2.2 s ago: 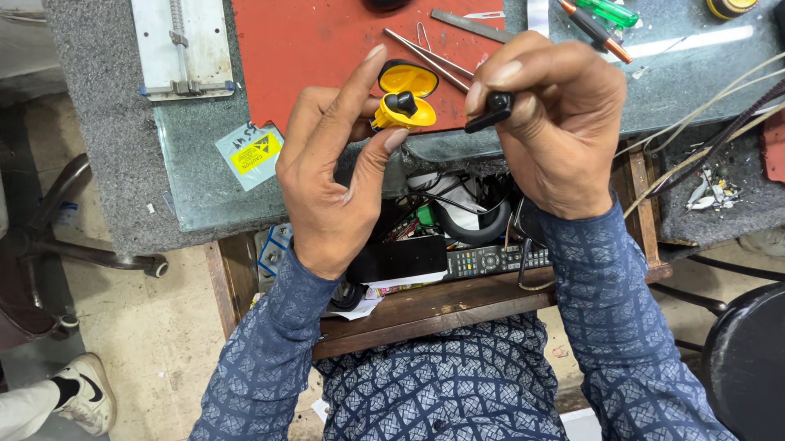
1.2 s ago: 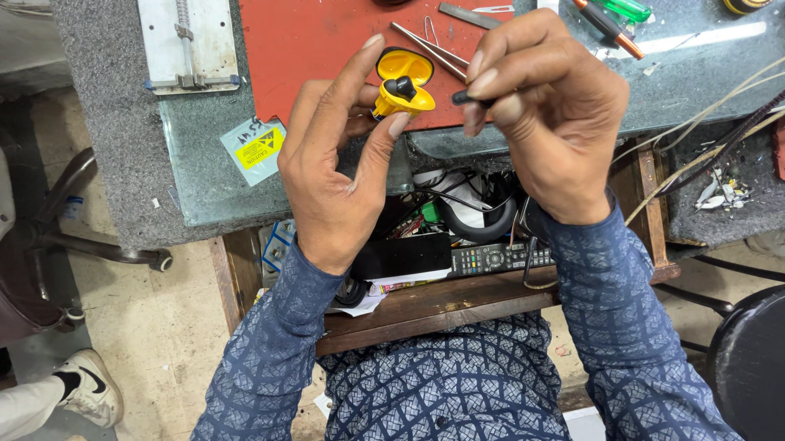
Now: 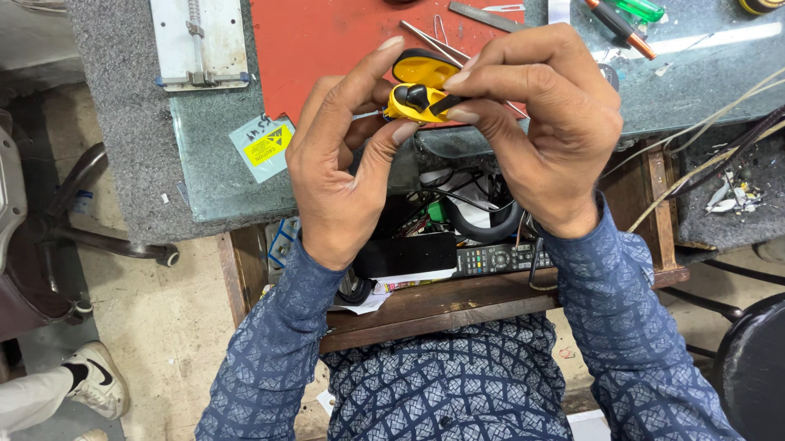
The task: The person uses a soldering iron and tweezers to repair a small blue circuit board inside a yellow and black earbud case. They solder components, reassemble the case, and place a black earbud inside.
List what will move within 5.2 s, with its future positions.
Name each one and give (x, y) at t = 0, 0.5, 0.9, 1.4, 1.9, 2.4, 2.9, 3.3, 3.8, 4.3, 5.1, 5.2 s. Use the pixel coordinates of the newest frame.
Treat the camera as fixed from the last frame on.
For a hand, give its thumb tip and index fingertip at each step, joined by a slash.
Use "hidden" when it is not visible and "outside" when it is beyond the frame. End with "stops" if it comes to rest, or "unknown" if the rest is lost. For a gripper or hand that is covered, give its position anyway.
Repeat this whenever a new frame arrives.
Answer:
yellow and black earbud case: (421, 93) (412, 83) (403, 92) (408, 98) (406, 97) (410, 98) (431, 110) (439, 112) (449, 114) (459, 117) (406, 91) (410, 92)
black earbud: (446, 103) (433, 86) (425, 84) (431, 93) (429, 93) (433, 92) (449, 105) (458, 108) (469, 113) (480, 117) hidden hidden
black earbud: (412, 96) (398, 81) (401, 93) (409, 98) (408, 97) (411, 98) (427, 111) (435, 115) (444, 119) (453, 123) hidden hidden
left hand: (416, 124)/(390, 66) (411, 117)/(374, 51) (416, 122)/(380, 74) (426, 128)/(393, 86) (425, 128)/(391, 83) (428, 129)/(395, 83) (438, 146)/(411, 102) (482, 195)/(464, 152) (489, 194)/(469, 153) (459, 153)/(404, 93) (405, 113)/(379, 58) (387, 116)/(380, 60)
right hand: (450, 99)/(459, 79) (423, 129)/(454, 71) (421, 121)/(436, 70) (424, 126)/(439, 83) (421, 126)/(435, 84) (424, 127)/(443, 82) (458, 164)/(461, 86) (438, 172)/(434, 156) (450, 172)/(452, 163) (469, 131)/(479, 44) (415, 134)/(426, 64) (420, 126)/(429, 62)

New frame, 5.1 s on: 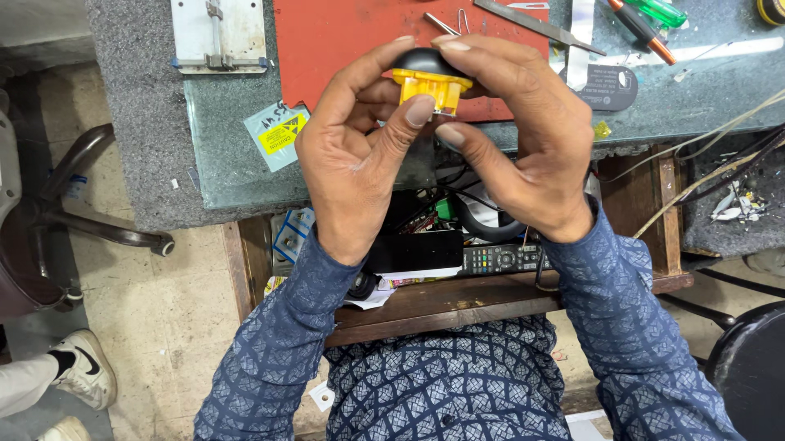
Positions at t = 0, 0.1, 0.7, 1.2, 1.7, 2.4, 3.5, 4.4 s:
yellow and black earbud case: (432, 82) (437, 83) (439, 79) (452, 90) (465, 94) (467, 86) (438, 81) outside
black earbud: hidden hidden hidden hidden hidden (482, 94) (452, 86) hidden
black earbud: hidden hidden hidden hidden hidden (448, 89) (378, 73) (392, 79)
left hand: (430, 104)/(404, 48) (414, 106)/(407, 49) (431, 107)/(409, 53) (451, 120)/(435, 69) (462, 128)/(442, 72) (455, 126)/(427, 60) (385, 84)/(370, 59) (378, 94)/(383, 61)
right hand: (439, 126)/(457, 53) (444, 118)/(461, 52) (446, 112)/(459, 55) (475, 94)/(476, 52) (496, 89)/(485, 55) (491, 93)/(488, 37) (447, 103)/(450, 40) outside

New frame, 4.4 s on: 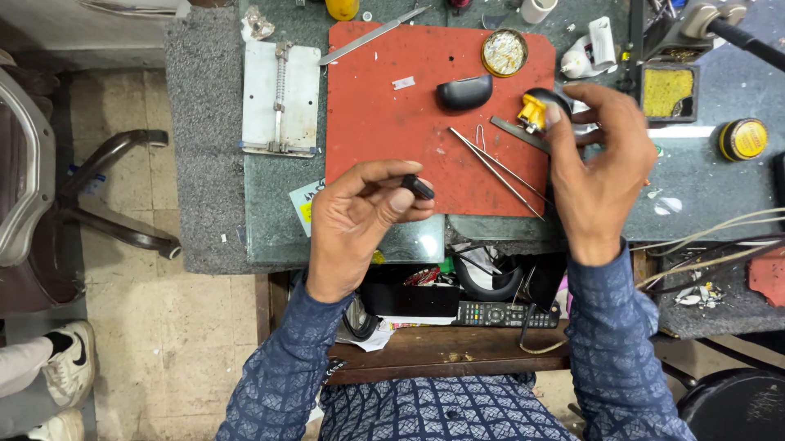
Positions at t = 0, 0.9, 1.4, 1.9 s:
black earbud: (418, 187) (432, 186) (420, 171) (416, 183)
left hand: (406, 199)/(412, 170) (416, 196)/(426, 169) (416, 187)/(413, 175) (413, 189)/(407, 177)
right hand: (558, 112)/(573, 91) (590, 177)/(599, 169) (437, 228)/(444, 212) (608, 225)/(620, 216)

